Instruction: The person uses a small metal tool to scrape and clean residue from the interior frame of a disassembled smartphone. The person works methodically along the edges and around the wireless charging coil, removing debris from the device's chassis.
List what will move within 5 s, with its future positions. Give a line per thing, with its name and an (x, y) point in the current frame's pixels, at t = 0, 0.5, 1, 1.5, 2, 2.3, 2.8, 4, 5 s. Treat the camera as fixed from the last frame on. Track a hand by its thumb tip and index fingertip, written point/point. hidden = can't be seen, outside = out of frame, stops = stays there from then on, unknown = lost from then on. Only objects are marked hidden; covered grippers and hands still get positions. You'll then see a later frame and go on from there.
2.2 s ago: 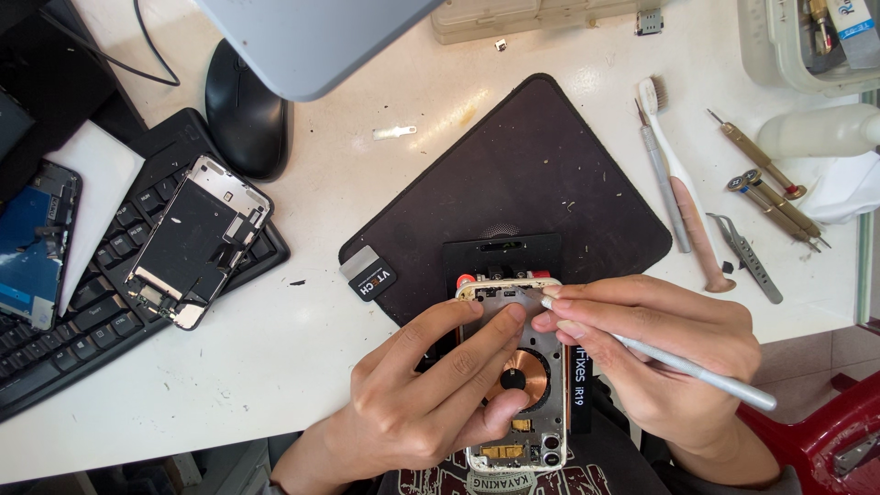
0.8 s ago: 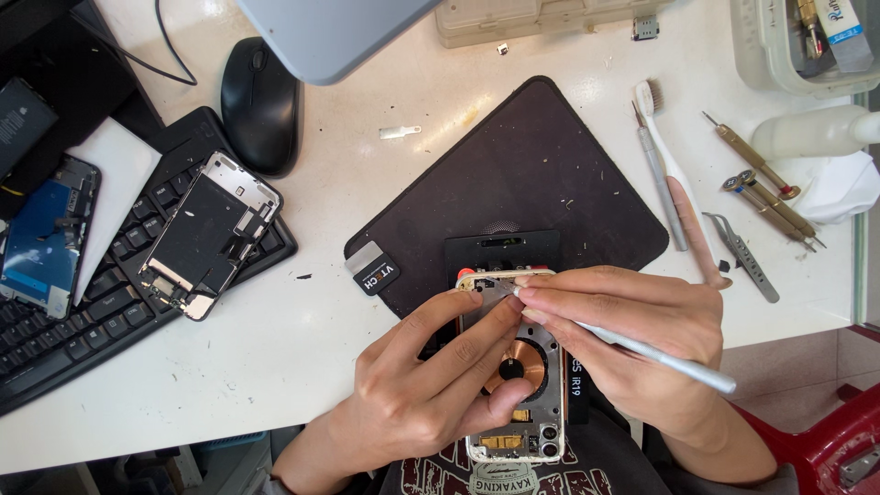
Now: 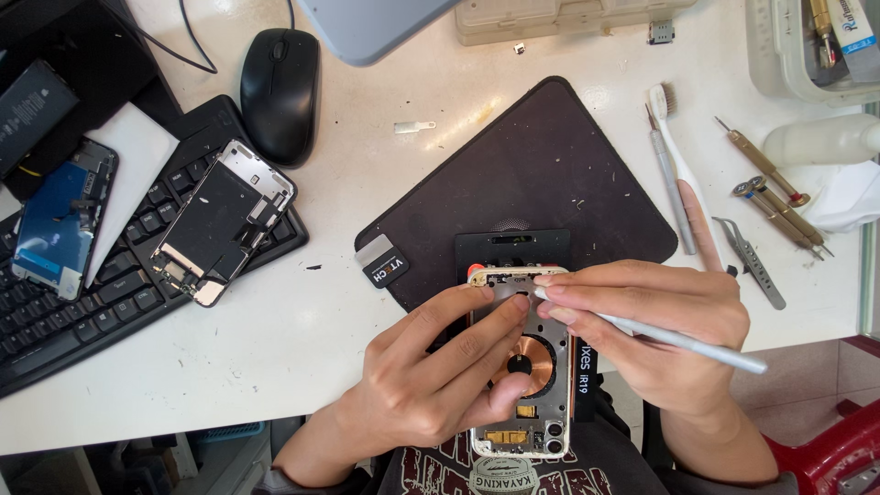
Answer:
silver craft knife: (643, 329) (628, 327) (609, 334) (612, 334) (613, 338) (625, 310) (712, 318) (756, 404) (618, 407)
left hand: (530, 368)/(514, 321) (527, 371)/(509, 321) (535, 374)/(505, 319) (535, 375)/(505, 323) (540, 375)/(508, 320) (538, 375)/(507, 320) (525, 380)/(479, 283) (483, 393)/(443, 252) (479, 421)/(439, 265)
right hand: (563, 303)/(560, 279) (546, 291)/(547, 268) (532, 300)/(533, 271) (534, 302)/(534, 273) (536, 301)/(538, 276) (540, 291)/(537, 261) (664, 301)/(657, 272) (703, 355)/(709, 334) (589, 393)/(617, 352)

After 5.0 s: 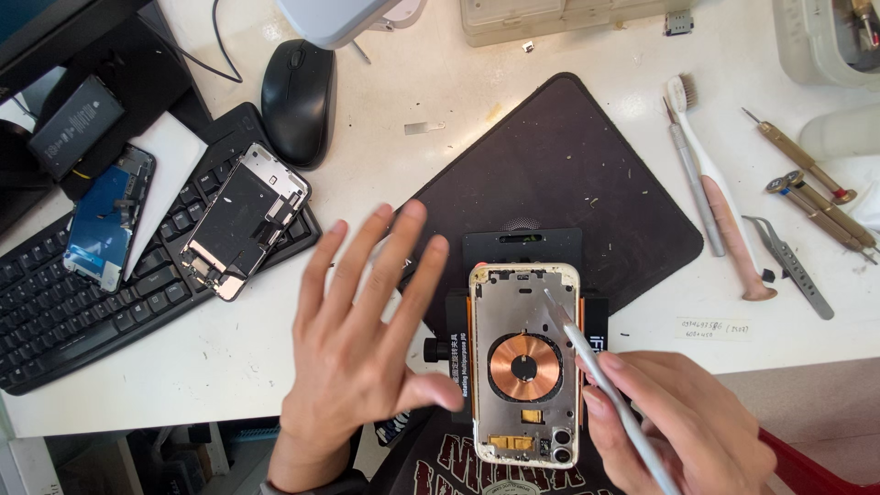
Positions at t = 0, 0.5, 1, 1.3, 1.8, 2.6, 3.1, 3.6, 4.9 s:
silver craft knife: (613, 396) (570, 384) (575, 381) (599, 347) (628, 319) (620, 313) (622, 310) (620, 301) (635, 310)
left hand: (462, 395)/(435, 251) (500, 418)/(475, 316) (497, 417)/(478, 322) (501, 417)/(479, 321) (504, 414)/(482, 320) (505, 415)/(483, 327) (504, 410)/(482, 326) (504, 409)/(482, 326) (501, 399)/(479, 322)
right hand: (585, 383)/(611, 339) (547, 381)/(549, 333) (554, 367)/(556, 329) (563, 343)/(556, 309) (582, 309)/(572, 280) (576, 309)/(559, 278) (580, 305)/(567, 274) (577, 298)/(560, 272) (590, 306)/(574, 275)

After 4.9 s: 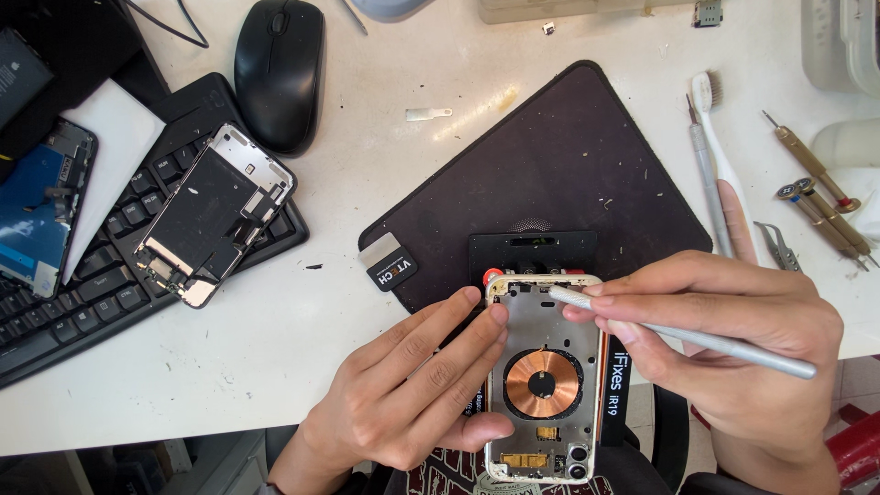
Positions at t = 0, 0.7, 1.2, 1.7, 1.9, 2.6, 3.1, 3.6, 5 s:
silver craft knife: (671, 329) (658, 334) (661, 326) (680, 350) (680, 361) (701, 402) (760, 443) (703, 349) (577, 440)
phone chassis with copper coil: (542, 381) (542, 381) (542, 381) (542, 381) (542, 381) (534, 370) (581, 413) (568, 374) (586, 388)
black iFixes phone clamp jig: (542, 345) (542, 345) (542, 345) (542, 345) (542, 345) (532, 339) (556, 385) (543, 361) (557, 367)
left hand: (521, 420)/(496, 335) (520, 421)/(495, 337) (521, 419)/(492, 335) (521, 420)/(506, 324) (525, 430)/(534, 308) (475, 342)/(458, 284) (492, 410)/(462, 365) (527, 446)/(478, 408) (503, 445)/(472, 372)
right hand: (617, 320)/(605, 289) (606, 321)/(593, 285) (605, 310)/(593, 285) (631, 322)/(627, 293) (639, 331)/(636, 308) (658, 396)/(653, 345) (695, 434)/(686, 375) (662, 348)/(633, 273) (587, 446)/(574, 405)

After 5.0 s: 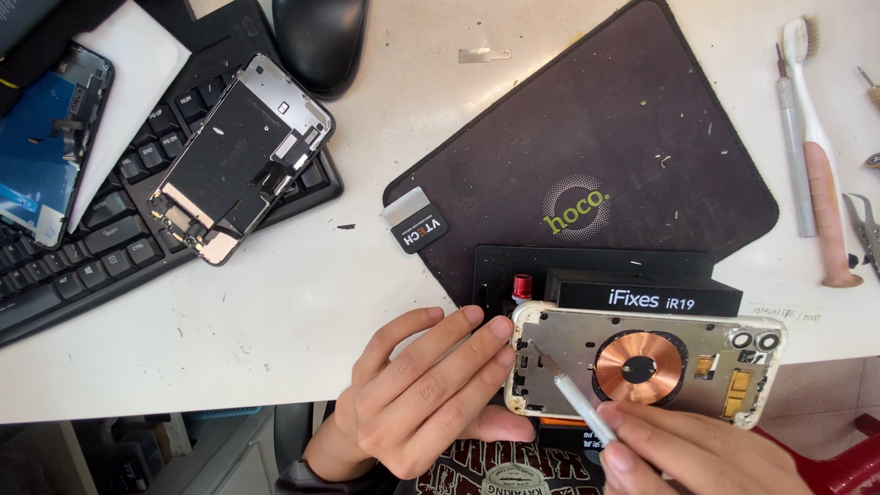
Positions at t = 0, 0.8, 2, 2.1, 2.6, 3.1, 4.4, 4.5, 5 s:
silver craft knife: (605, 437) (581, 448) (560, 426) (561, 440) (568, 421) (574, 425) (826, 398) (821, 398) (833, 409)
left hand: (540, 430)/(509, 349) (539, 420)/(505, 345) (531, 406)/(502, 345) (527, 404)/(505, 343) (528, 409)/(505, 347) (532, 413)/(507, 352) outside/(543, 337) outside/(543, 338) (576, 482)/(538, 338)
right hand: (615, 444)/(603, 401) (565, 458)/(572, 431) (554, 448)/(561, 426) (549, 453)/(559, 431) (564, 437)/(570, 421) (565, 445)/(573, 424) (831, 400)/(814, 368) (826, 389)/(810, 362) (835, 400)/(848, 380)

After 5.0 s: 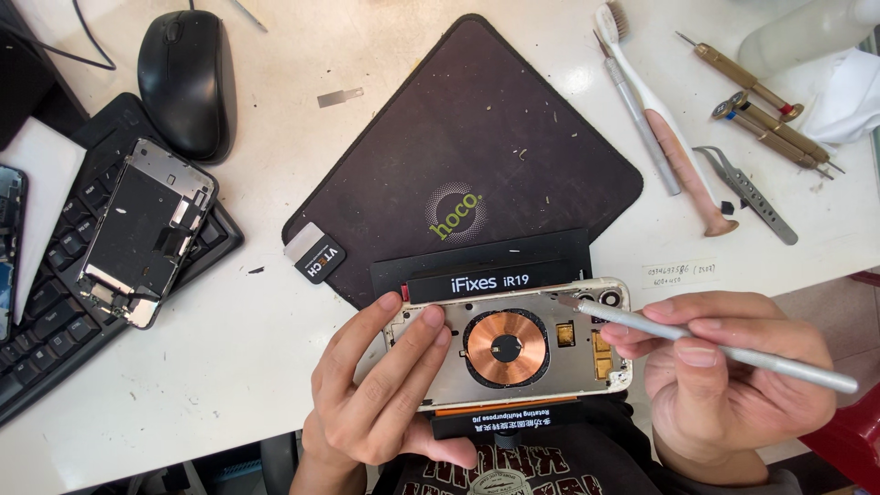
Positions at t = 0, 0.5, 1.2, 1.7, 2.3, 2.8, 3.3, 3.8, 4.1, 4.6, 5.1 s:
silver craft knife: (704, 344) (754, 351) (780, 360) (739, 423) (725, 416) (728, 413) (695, 428) (635, 424) (633, 423) (634, 408) (641, 420)
left hand: (485, 462)/(441, 333) (475, 447)/(429, 329) (468, 426)/(426, 340) (471, 405)/(425, 338) (471, 420)/(419, 339) (468, 431)/(426, 345) (465, 424)/(422, 338) (467, 431)/(417, 338) (470, 433)/(419, 338) (465, 434)/(419, 340) (463, 436)/(421, 347)
right hand: (698, 334)/(717, 313) (747, 338)/(764, 326) (756, 338)/(785, 320) (692, 390)/(696, 375) (680, 404)/(702, 393) (696, 380)/(667, 401) (659, 418)/(675, 385) (638, 423)/(647, 377) (624, 413)/(637, 379) (614, 419)/(639, 409) (621, 408)/(647, 401)

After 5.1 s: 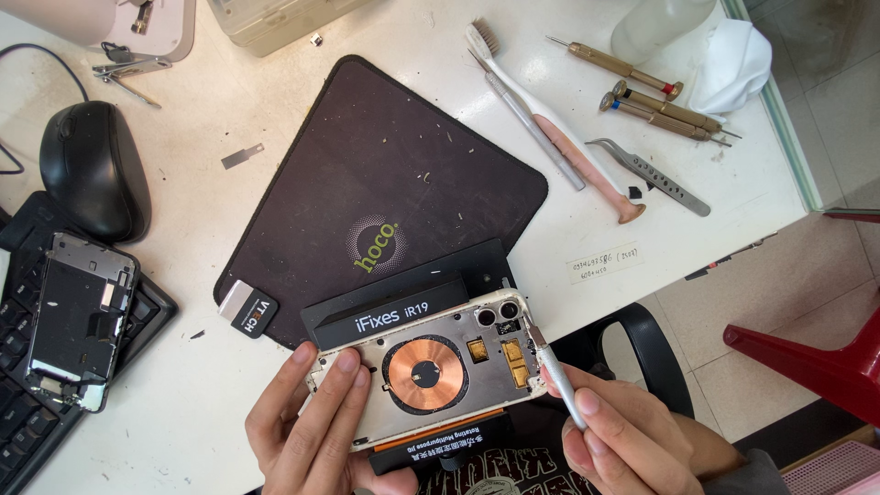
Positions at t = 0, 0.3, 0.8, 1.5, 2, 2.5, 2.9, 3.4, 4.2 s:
silver craft knife: (580, 422) (585, 423) (582, 424) (580, 424) (585, 419) (649, 408) (556, 300) (318, 252) (296, 263)
left hand: (405, 468)/(367, 381) (409, 468)/(369, 382) (405, 468)/(367, 383) (407, 467)/(369, 378) (413, 469)/(369, 378) (399, 478)/(313, 405) (380, 464)/(307, 388) (368, 467)/(293, 378) (372, 457)/(310, 378)
right hand: (563, 413)/(582, 403) (563, 410)/(585, 399) (565, 409)/(589, 396) (564, 417)/(582, 402) (587, 421)/(596, 404) (651, 425)/(653, 390) (574, 324)/(539, 319) (325, 336)/(284, 152) (313, 332)/(242, 166)

